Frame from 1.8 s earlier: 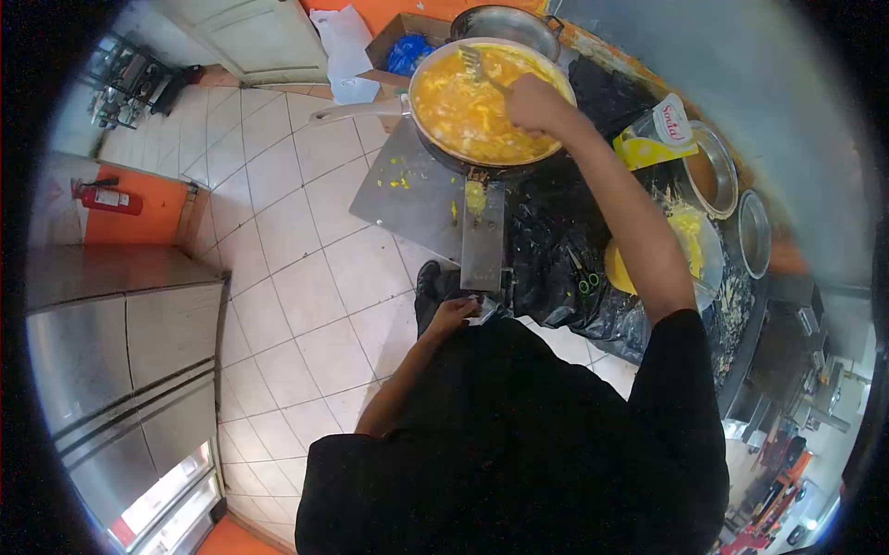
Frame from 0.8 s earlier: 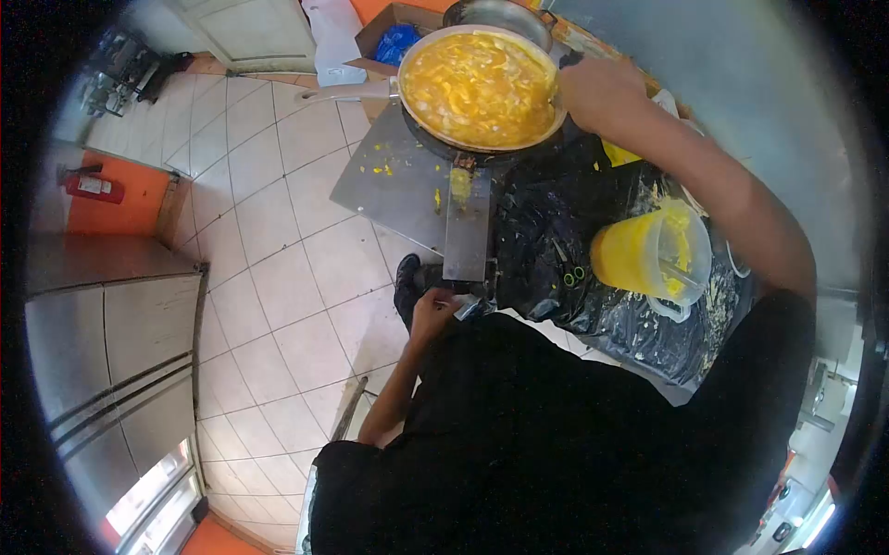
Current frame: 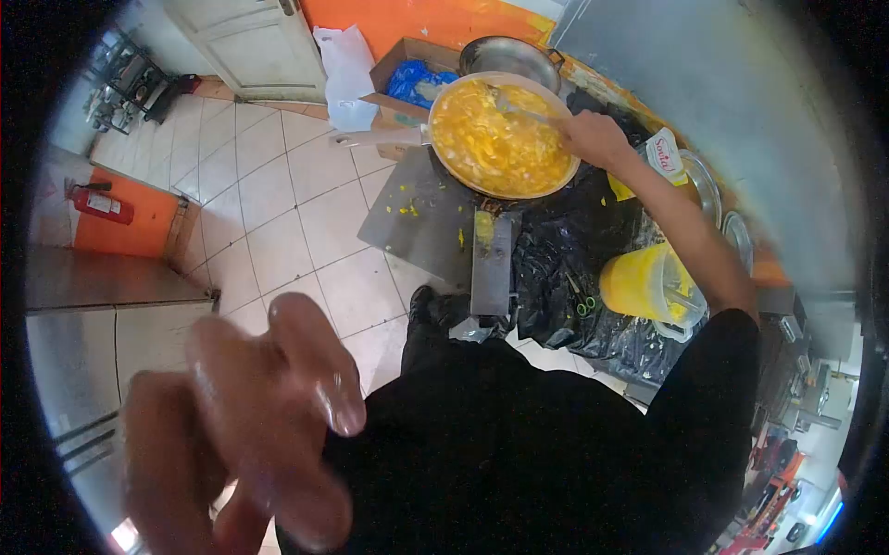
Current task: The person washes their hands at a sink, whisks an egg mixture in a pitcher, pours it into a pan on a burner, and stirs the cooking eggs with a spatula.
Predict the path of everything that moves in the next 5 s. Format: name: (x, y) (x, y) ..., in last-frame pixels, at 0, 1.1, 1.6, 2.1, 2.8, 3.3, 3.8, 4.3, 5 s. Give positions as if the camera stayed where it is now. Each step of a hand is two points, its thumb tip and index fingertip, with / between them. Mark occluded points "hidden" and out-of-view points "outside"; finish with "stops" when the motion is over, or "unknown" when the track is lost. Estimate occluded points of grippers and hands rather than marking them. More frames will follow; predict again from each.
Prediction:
slotted metal spatula: (525, 112) (531, 172) (502, 131) (535, 167) (523, 163) (522, 155) (521, 146) (519, 138) (551, 177)
left hand: outside/(163, 532) (376, 152)/(372, 133) (378, 147)/(371, 134) (368, 147)/(366, 133) (371, 143)/(366, 127) (371, 143)/(368, 127) (369, 144)/(365, 129) (369, 144)/(369, 134) (376, 147)/(372, 136)
right hand: (566, 135)/(555, 122) (555, 209)/(555, 211) (522, 162)/(523, 165) (554, 205)/(559, 209) (478, 190)/(483, 185) (504, 152)/(509, 147) (470, 190)/(471, 183) (474, 168)/(478, 163) (574, 214)/(576, 214)

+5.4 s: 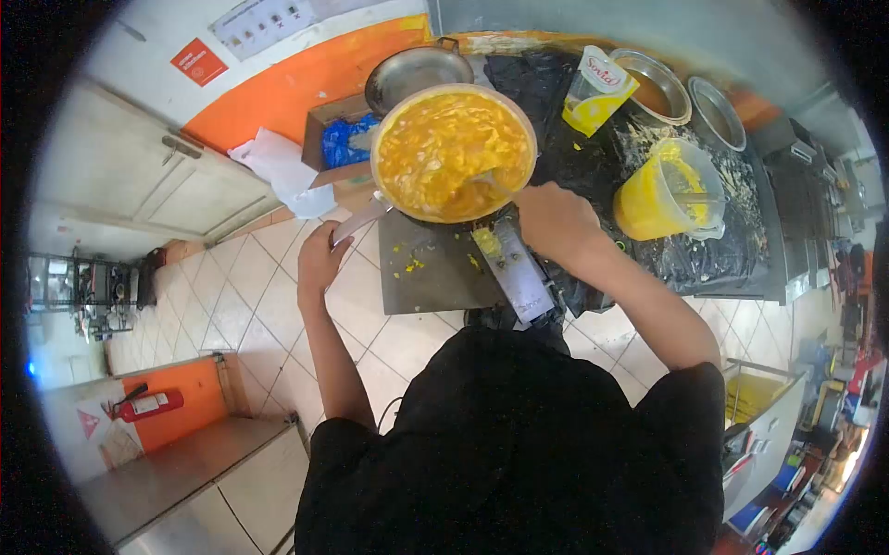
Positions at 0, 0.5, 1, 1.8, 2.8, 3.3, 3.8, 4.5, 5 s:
slotted metal spatula: (497, 186) (460, 141) (453, 170) (420, 141) (500, 131) (511, 154) (492, 194) (495, 124) (475, 153)
left hand: (350, 240)/(339, 233) (350, 239)/(339, 232) (350, 239)/(339, 229) (351, 239)/(341, 229) (351, 239)/(340, 229) (349, 237)/(339, 228) (350, 238)/(339, 227) (313, 278)/(296, 226) (263, 531)/(215, 431)
right hand: (534, 215)/(531, 209) (486, 160)/(486, 159) (518, 182)/(513, 183) (444, 174)/(446, 173) (494, 170)/(506, 162) (559, 179)/(557, 177) (508, 160)/(523, 162) (524, 136)/(520, 127) (513, 158)/(500, 148)

